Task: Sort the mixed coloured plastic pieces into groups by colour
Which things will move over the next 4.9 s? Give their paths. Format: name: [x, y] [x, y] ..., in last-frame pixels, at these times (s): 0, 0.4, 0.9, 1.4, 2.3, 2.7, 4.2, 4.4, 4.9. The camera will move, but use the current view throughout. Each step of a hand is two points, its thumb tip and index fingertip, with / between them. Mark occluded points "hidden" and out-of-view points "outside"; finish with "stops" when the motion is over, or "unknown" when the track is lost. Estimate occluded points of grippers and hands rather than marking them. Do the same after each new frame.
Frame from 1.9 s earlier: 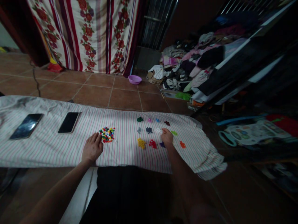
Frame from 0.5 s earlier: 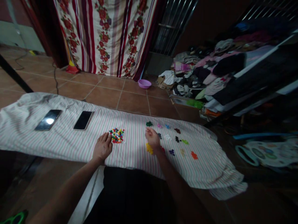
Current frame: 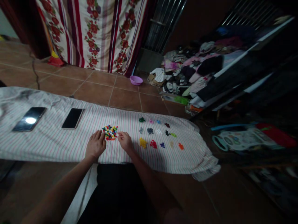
small black plastic piece: hidden hidden [115, 134] [150, 128] [170, 135] [169, 134] hidden hidden hidden
right hand: [120, 137]/[117, 134] [117, 140]/[117, 135] [116, 137]/[114, 133] [152, 132]/[149, 127] [171, 138]/[169, 132] [170, 137]/[167, 131] [168, 137]/[162, 132] [168, 137]/[162, 132] [165, 136]/[162, 132]

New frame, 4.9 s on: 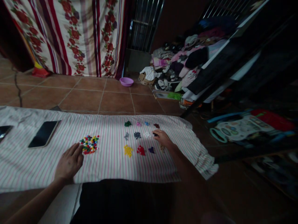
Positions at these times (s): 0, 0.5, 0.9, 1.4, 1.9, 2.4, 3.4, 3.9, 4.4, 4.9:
right hand: [154, 137]/[151, 133] [155, 138]/[151, 134] [154, 137]/[150, 133] [154, 136]/[151, 135] [154, 136]/[152, 135] [157, 133]/[153, 131] [107, 147]/[104, 145] [100, 149]/[98, 147] [101, 148]/[98, 147] [103, 148]/[99, 147]

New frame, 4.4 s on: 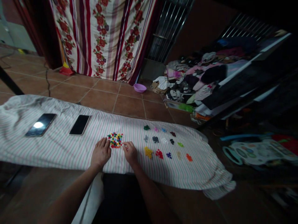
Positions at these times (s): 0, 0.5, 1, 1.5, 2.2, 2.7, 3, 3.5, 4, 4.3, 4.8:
small white plastic piece: [122, 145] [124, 145] [124, 143] [140, 139] [167, 140] [166, 140] [165, 140] [165, 140] [165, 141] hidden hidden
right hand: [124, 146]/[122, 145] [126, 147]/[123, 144] [126, 146]/[123, 144] [142, 141]/[139, 139] [170, 142]/[167, 139] [169, 141]/[165, 139] [168, 141]/[165, 139] [166, 141]/[163, 139] [167, 143]/[164, 140] [168, 142]/[165, 140] [140, 136]/[137, 134]

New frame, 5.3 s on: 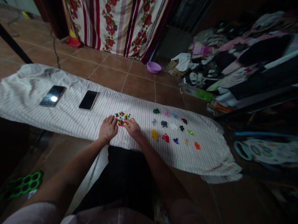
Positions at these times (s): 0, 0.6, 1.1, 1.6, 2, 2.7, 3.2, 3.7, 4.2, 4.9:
small beige plastic piece: hidden hidden hidden hidden hidden [125, 124] [127, 123] [130, 122] [128, 121] [138, 126]
right hand: [125, 124]/[123, 122] [125, 127]/[123, 124] [125, 127]/[122, 124] [124, 126]/[122, 122] [124, 126]/[122, 122] [126, 124]/[125, 123] [128, 124]/[127, 122] [131, 124]/[130, 121] [129, 122]/[128, 121] [138, 128]/[137, 125]

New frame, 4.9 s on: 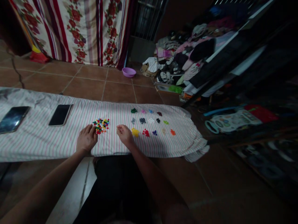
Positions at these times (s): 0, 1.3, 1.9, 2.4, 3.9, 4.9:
small beige plastic piece: [117, 128] [164, 132] [164, 132] [164, 131] hidden hidden
right hand: [118, 130]/[117, 128] [167, 133]/[165, 132] [165, 135]/[164, 131] [166, 136]/[165, 132] [105, 130]/[102, 128] [110, 131]/[107, 129]

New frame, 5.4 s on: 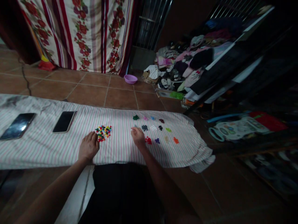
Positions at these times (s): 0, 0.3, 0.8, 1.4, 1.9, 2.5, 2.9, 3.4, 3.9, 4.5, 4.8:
small white plastic piece: [132, 129] [151, 128] [154, 126] [153, 127] hidden hidden hidden hidden hidden hidden hidden
right hand: [133, 131]/[130, 129] [153, 129]/[151, 127] [156, 128]/[154, 127] [155, 128]/[152, 127] [155, 127]/[151, 127] [121, 131]/[118, 130] [105, 134]/[104, 133] [105, 134]/[104, 133] [106, 134]/[104, 134] [109, 133]/[108, 132] [111, 132]/[109, 131]

